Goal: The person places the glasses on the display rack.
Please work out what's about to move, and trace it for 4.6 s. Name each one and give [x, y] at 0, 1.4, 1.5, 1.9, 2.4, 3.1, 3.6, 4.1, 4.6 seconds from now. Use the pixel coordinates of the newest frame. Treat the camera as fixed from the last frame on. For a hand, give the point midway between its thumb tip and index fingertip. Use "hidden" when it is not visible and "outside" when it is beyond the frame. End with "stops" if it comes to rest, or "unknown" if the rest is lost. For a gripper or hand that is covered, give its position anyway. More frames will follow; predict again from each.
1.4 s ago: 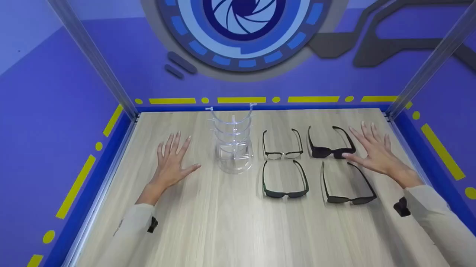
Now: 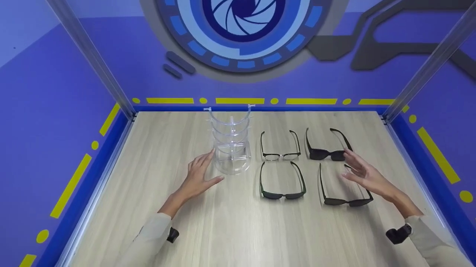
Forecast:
dark green-framed sunglasses: [283, 196] [283, 196] [283, 196] [283, 196] [283, 196] [281, 196] [280, 199] [274, 201] [268, 200]
left hand: [222, 166] [255, 175] [257, 176] [260, 179] [263, 180] [264, 184] [261, 187] [255, 188] [249, 188]
right hand: [346, 164] [322, 177] [319, 178] [311, 181] [307, 184] [303, 190] [303, 191] [298, 192] [292, 192]

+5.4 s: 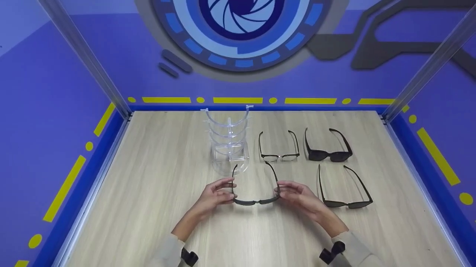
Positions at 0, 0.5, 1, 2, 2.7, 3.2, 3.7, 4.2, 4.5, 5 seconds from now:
dark green-framed sunglasses: [257, 202] [252, 201] [246, 198] [232, 178] [229, 168] [229, 162] [230, 158] stops
left hand: [236, 190] [232, 190] [225, 187] [212, 169] [210, 161] [210, 156] [212, 153] stops
right hand: [281, 191] [277, 191] [270, 187] [257, 169] [254, 160] [252, 154] stops

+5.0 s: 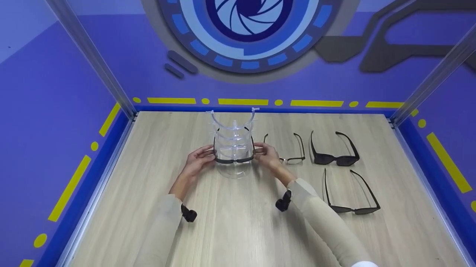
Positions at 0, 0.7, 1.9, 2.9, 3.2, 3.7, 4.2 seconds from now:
left hand: [216, 154] [209, 160] [243, 179] [290, 187] [302, 188] [317, 191] [327, 196]
right hand: [257, 154] [264, 158] [291, 171] [377, 174] [386, 179] [383, 192] [377, 200]

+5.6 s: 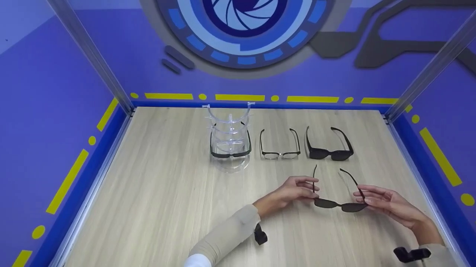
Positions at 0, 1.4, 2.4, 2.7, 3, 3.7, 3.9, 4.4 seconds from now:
black sunglasses with thin arms: [340, 205] [315, 202] [286, 204] [281, 202] [276, 202] [262, 198] [259, 198] [254, 196]
left hand: [319, 191] [293, 190] [266, 192] [260, 191] [256, 191] [242, 189] [239, 189] [233, 189]
right hand: [364, 196] [342, 192] [313, 193] [307, 191] [303, 190] [288, 187] [285, 186] [279, 185]

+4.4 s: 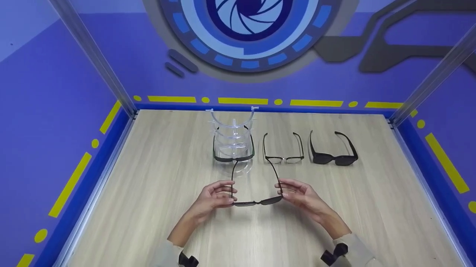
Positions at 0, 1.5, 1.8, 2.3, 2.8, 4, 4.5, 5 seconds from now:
black sunglasses with thin arms: [257, 202] [241, 188] [239, 184] [239, 174] [237, 167] [233, 150] stops
left hand: [236, 194] [219, 182] [219, 177] [219, 168] [217, 161] [213, 144] stops
right hand: [283, 190] [266, 176] [265, 172] [265, 164] [263, 156] [258, 142] stops

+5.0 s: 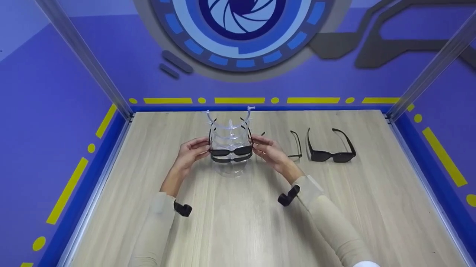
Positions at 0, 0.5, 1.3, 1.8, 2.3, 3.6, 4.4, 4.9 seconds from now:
thin-framed clear-lens eyeglasses: [282, 156] [282, 156] [282, 156] [282, 156] [282, 156] [282, 156] [283, 161] [285, 179]
left hand: [212, 146] [210, 146] [200, 164] [214, 173] [229, 175] [266, 168] [268, 167] [268, 179]
right hand: [256, 145] [257, 145] [282, 160] [298, 164] [309, 167] [308, 164] [307, 164] [313, 174]

